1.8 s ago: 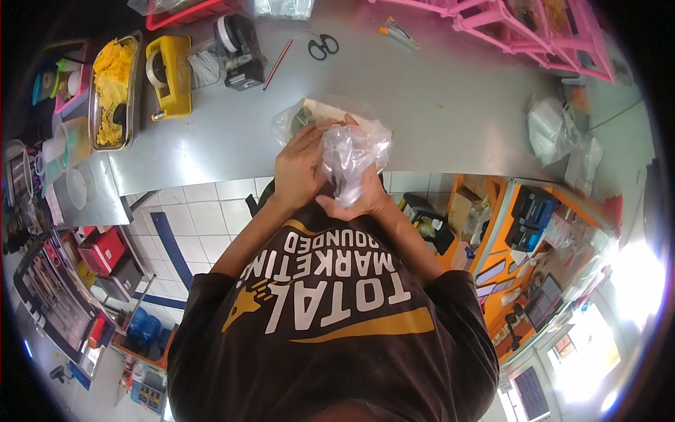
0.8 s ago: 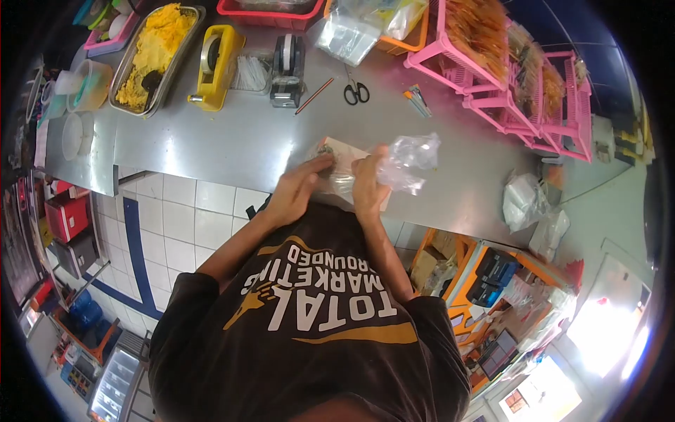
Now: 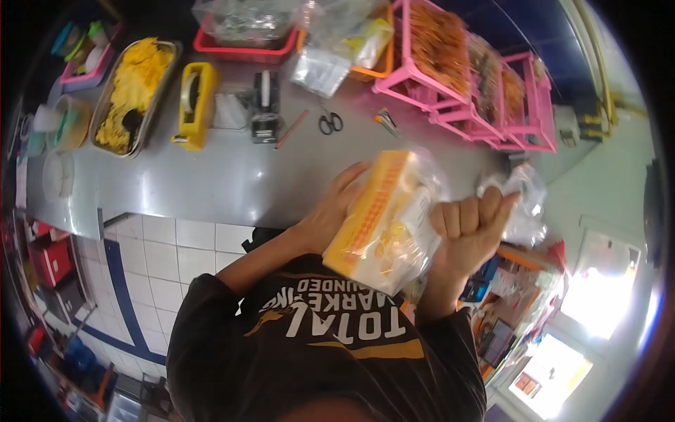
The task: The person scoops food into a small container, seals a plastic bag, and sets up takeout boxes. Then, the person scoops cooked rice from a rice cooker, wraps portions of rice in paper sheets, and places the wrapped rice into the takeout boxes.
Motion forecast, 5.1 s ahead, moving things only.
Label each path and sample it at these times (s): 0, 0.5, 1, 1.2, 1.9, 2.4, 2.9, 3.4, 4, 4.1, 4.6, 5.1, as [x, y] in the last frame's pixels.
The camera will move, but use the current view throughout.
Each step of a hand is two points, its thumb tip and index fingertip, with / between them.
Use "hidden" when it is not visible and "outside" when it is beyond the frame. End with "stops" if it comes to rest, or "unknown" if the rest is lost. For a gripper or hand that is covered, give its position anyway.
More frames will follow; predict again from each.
takeout box in a clear plastic bag: [385, 222] [377, 198] [358, 192] [359, 193] [385, 211] [396, 213] [397, 222] [382, 219] [379, 218] [379, 218] [380, 219] [390, 217]
thin white tie: hidden hidden hidden hidden [384, 186] hidden hidden hidden hidden hidden hidden [368, 215]
left hand: [378, 228]/[380, 176] [319, 198]/[323, 175] [231, 113]/[223, 111] [218, 118]/[214, 118] [368, 203]/[369, 200] [370, 221]/[368, 217] [379, 214]/[375, 220] [370, 219]/[366, 216] [368, 220]/[367, 216] [368, 220]/[366, 216] [368, 220]/[368, 215] [361, 214]/[361, 211]
right hand: [515, 195]/[480, 222] [468, 158]/[446, 186] [385, 174]/[378, 186] [377, 180]/[372, 189] [370, 193]/[367, 195] [382, 194]/[389, 186] [386, 234]/[389, 225] [372, 218]/[373, 213] [372, 215]/[371, 208] [372, 215]/[371, 208] [372, 220]/[372, 213] [382, 229]/[382, 226]

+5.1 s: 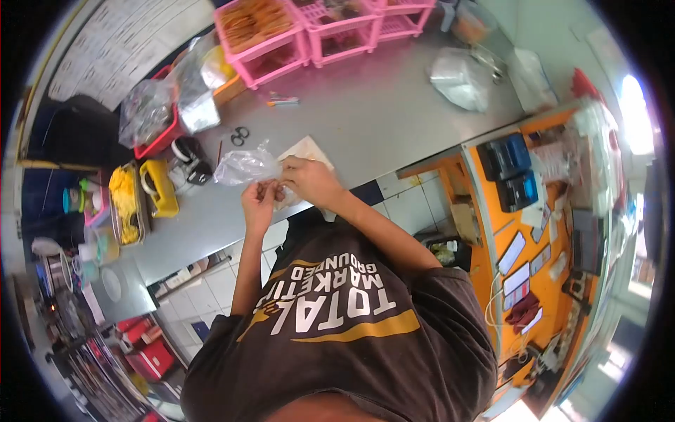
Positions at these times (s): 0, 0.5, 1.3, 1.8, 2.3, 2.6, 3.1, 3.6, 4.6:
takeout box in a clear plastic bag: [298, 169] [299, 170] [291, 188] hidden hidden hidden hidden hidden hidden
left hand: [274, 183]/[275, 181] [277, 186]/[276, 189] [301, 176]/[301, 160] [189, 327]/[189, 320] [146, 365]/[145, 362] [153, 398]/[155, 398] [127, 400]/[128, 400] outside outside
right hand: [285, 183]/[286, 180] [293, 184]/[287, 179] [309, 174]/[309, 161] [201, 248]/[202, 233] [105, 316]/[101, 315] [110, 380]/[110, 381] [106, 385]/[106, 385] [114, 404]/[114, 404] outside

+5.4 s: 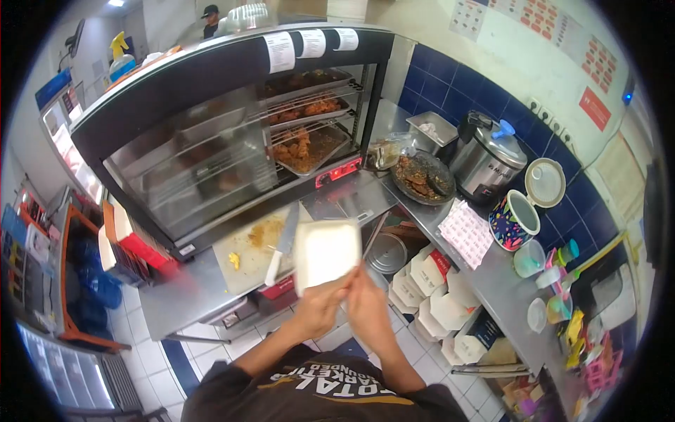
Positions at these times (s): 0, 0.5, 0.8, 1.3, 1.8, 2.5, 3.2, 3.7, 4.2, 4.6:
orange and navy takeout box: [327, 256] [474, 221] [506, 234] [517, 286] [509, 276] stops
orange and navy takeout box: hidden [489, 280] [517, 286] [533, 296] hidden hidden [525, 302] stops
red and white takeout box: hidden hidden hidden hidden hidden [121, 219] [105, 209] [252, 257] [469, 232] [479, 227]
left hand: [339, 290]/[350, 273] [458, 198]/[462, 195] [504, 213]/[504, 219] [533, 269]/[530, 260] [368, 255]/[367, 250] [124, 221]/[122, 218] [93, 220]/[97, 217] [293, 289]/[282, 264] [413, 311]/[412, 304] [377, 325]/[376, 319]
right hand: [352, 281]/[355, 262] [515, 271]/[516, 267] [536, 261]/[536, 259] [549, 273]/[551, 267] [441, 258]/[434, 249] [133, 234]/[133, 226] [133, 232]/[131, 205] [292, 255]/[304, 231] [481, 220]/[484, 212] [456, 267]/[455, 263]

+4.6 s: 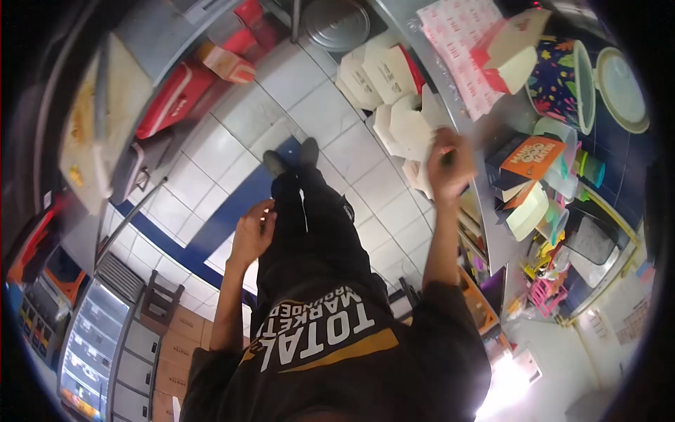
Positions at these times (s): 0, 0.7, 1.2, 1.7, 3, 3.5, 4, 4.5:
green, red and white takeout box: hidden [440, 103] [448, 101] [447, 102] [405, 137] [339, 217] [276, 231] [275, 208]
left hand: [272, 214]/[271, 200] [431, 124]/[431, 120] [473, 107]/[471, 101] [475, 108]/[472, 102] [411, 171]/[415, 166] [392, 282]/[388, 264] [344, 314]/[341, 307] [322, 295]/[325, 296]
right hand: [442, 137]/[443, 128] [466, 120]/[485, 118] [476, 113]/[484, 107] [485, 111]/[485, 103] [437, 126]/[442, 117] [380, 214]/[388, 189] [336, 216]/[335, 199] [328, 195]/[323, 189]

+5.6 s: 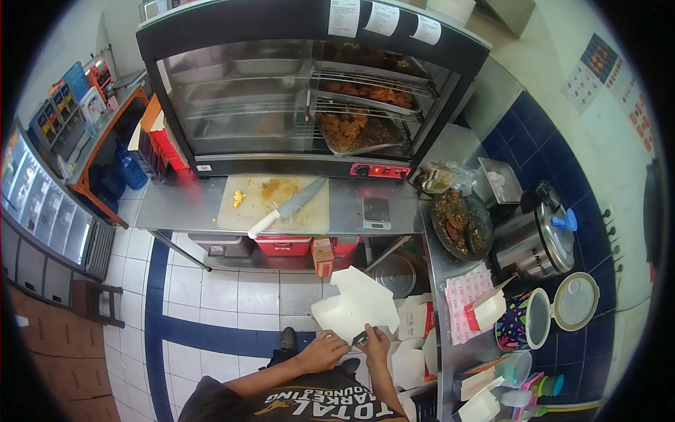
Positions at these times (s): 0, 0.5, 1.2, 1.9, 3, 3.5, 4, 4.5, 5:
orange and navy takeout box: [478, 382] [478, 382] [478, 382] [478, 382] [478, 382] [478, 382] [499, 408] [474, 408] [474, 408]
red and white takeout box: [486, 310] [486, 310] [486, 310] [486, 310] [486, 310] [476, 344] [490, 352] stops
green, red and white takeout box: [353, 309] [366, 294] [329, 308] [335, 316] [482, 350] [472, 383] [479, 383] [486, 383] [486, 383]
blue plastic rice scoop: [565, 220] [565, 220] [565, 220] [565, 220] [565, 220] [565, 220] [565, 220] [569, 220] [561, 317]
left hand: [341, 355]/[349, 348] [355, 331]/[357, 326] [328, 345]/[334, 341] [338, 343]/[337, 341] [489, 278]/[483, 276] [484, 328]/[492, 323] [492, 340]/[494, 326] [558, 222]/[555, 220] [544, 318]/[543, 320]
right hand: [368, 326]/[368, 329] [379, 315]/[384, 316] [349, 327]/[344, 330] [353, 334]/[347, 337] [501, 337]/[499, 333] [489, 362]/[490, 361] [536, 344]/[538, 342] [567, 276]/[571, 274] [370, 414]/[368, 414]

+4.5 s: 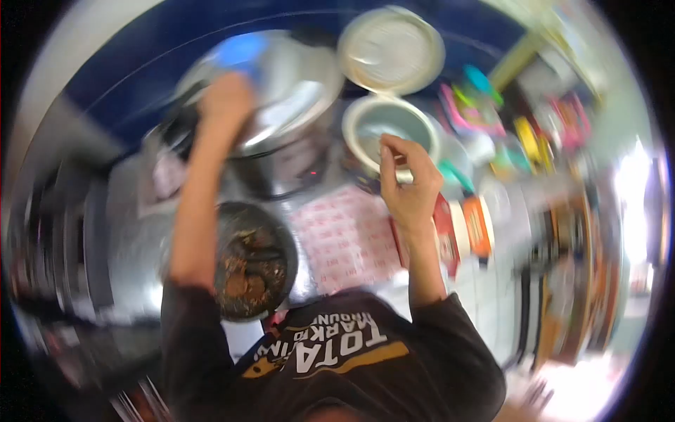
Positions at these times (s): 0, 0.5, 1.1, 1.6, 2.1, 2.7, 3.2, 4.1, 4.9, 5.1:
orange and navy takeout box: [483, 226] [483, 226] [483, 226] [483, 226] [483, 226] [401, 313] [490, 300] [502, 223] hidden hidden
blue plastic rice scoop: [242, 57] [443, 171] [497, 199] [458, 191] [497, 224] [394, 301] [404, 308] [365, 327] [240, 298] [195, 264]
clear round plastic lid: [496, 200] [496, 200] [506, 197] [484, 128] [508, 174] hidden hidden hidden hidden hidden
steel rice cooker lid with black handle: [269, 90] [269, 90] [269, 90] [269, 90] [269, 90] [269, 90] [269, 90] hidden [243, 93] [239, 94]
left hand: [241, 87]/[235, 92] [434, 212]/[432, 202] [494, 232]/[491, 229] [466, 225]/[461, 222] [497, 261]/[493, 259] [396, 315]/[393, 314] [406, 318]/[402, 311] [367, 348]/[357, 340] [244, 312]/[251, 312] [203, 278]/[208, 274]
right hand: [385, 153]/[386, 139] [454, 347]/[453, 346] [510, 212]/[509, 211] [492, 136]/[489, 135] [529, 211]/[522, 214] [412, 322]/[419, 326] [505, 309]/[506, 306] [536, 237]/[536, 234] [154, 138]/[183, 117] [144, 126]/[179, 105]

